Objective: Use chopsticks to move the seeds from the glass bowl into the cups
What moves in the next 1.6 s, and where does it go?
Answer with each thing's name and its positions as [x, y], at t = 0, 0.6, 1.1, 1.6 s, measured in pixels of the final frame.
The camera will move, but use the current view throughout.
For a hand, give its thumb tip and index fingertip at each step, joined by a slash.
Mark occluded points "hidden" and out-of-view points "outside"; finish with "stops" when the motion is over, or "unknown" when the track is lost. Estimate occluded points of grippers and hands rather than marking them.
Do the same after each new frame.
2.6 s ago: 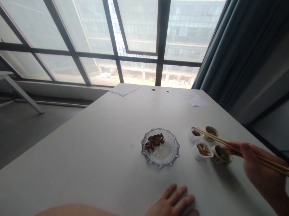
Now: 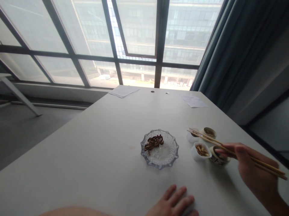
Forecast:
pair of wooden chopsticks: [235, 154] [179, 161] [228, 153] [234, 152]
small brown seed: hidden [149, 152] [182, 131] hidden
right hand: [228, 146]/[222, 146] [180, 156]/[173, 163] [226, 145]/[218, 147] [232, 145]/[224, 144]

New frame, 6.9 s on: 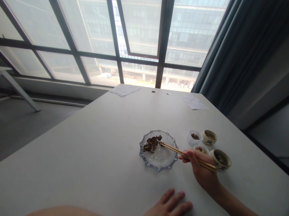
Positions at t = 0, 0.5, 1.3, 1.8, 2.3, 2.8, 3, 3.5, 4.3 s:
pair of wooden chopsticks: [187, 155] [240, 160] [183, 151] [221, 155] [216, 155] [187, 152] [189, 153] [216, 158] [195, 155]
small brown seed: [160, 143] [194, 131] hidden hidden hidden hidden hidden hidden hidden
small brown seed: hidden hidden [157, 139] [179, 131] hidden hidden hidden hidden hidden
small brown seed: hidden hidden hidden hidden hidden [162, 140] [162, 142] [176, 133] hidden
right hand: [187, 152]/[181, 156] [239, 151]/[230, 151] [181, 147]/[175, 151] [218, 148]/[211, 147] [213, 148]/[206, 148] [184, 148]/[180, 154] [186, 148]/[183, 156] [217, 152]/[207, 155] [195, 146]/[189, 154]

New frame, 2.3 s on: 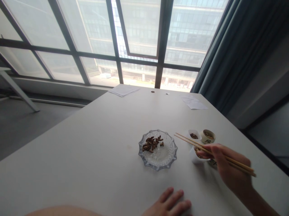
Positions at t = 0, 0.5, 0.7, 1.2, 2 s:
pair of wooden chopsticks: [214, 154] [186, 151] [188, 152] [213, 157] [193, 154]
small brown seed: hidden [160, 140] [161, 141] [175, 132] hidden
right hand: [211, 147]/[204, 147] [182, 147]/[179, 153] [184, 147]/[182, 155] [214, 150]/[205, 154] [193, 145]/[188, 154]

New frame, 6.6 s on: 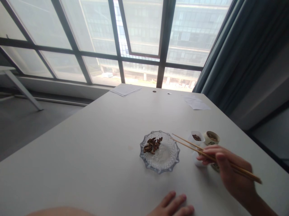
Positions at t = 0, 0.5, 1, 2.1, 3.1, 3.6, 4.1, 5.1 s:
pair of wooden chopsticks: [214, 158] [187, 158] [243, 156] [176, 156] [198, 164] [178, 162] [205, 161] [191, 161]
small brown seed: hidden [157, 146] [198, 132] hidden hidden hidden hidden hidden
right hand: [215, 153]/[205, 153] [189, 151]/[182, 158] [247, 147]/[234, 149] [175, 157]/[169, 161] [200, 160]/[192, 162] [176, 162]/[170, 167] [206, 156]/[196, 156] [191, 156]/[185, 160]

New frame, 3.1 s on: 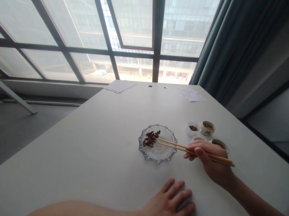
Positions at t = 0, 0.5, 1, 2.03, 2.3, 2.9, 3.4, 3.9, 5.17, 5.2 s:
pair of wooden chopsticks: [194, 152] [175, 152] [201, 149] [187, 150] [183, 151] [236, 145] [190, 150] [179, 146] [213, 147] [219, 146]
right hand: [195, 148]/[188, 151] [173, 152]/[168, 157] [201, 143]/[192, 145] [187, 145]/[182, 150] [183, 145]/[178, 153] [238, 137]/[229, 138] [192, 145]/[186, 151] [179, 140]/[174, 147] [211, 141]/[204, 143] [217, 139]/[209, 140]

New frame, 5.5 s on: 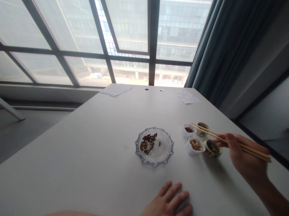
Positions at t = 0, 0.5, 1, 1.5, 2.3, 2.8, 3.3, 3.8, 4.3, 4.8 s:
pair of wooden chopsticks: [230, 142] [198, 153] [187, 160] [186, 159] [227, 146] [176, 147] [173, 145] [206, 146] [233, 138] [227, 140]
small brown seed: hidden hidden hidden hidden hidden hidden [152, 138] [171, 126] [197, 121] hidden
right hand: [226, 133]/[219, 134] [194, 148]/[190, 154] [183, 157]/[180, 164] [186, 153]/[180, 161] [227, 139]/[217, 141] [174, 144]/[170, 152] [172, 139]/[171, 152] [207, 140]/[196, 146] [236, 131]/[222, 134] [226, 131]/[215, 136]

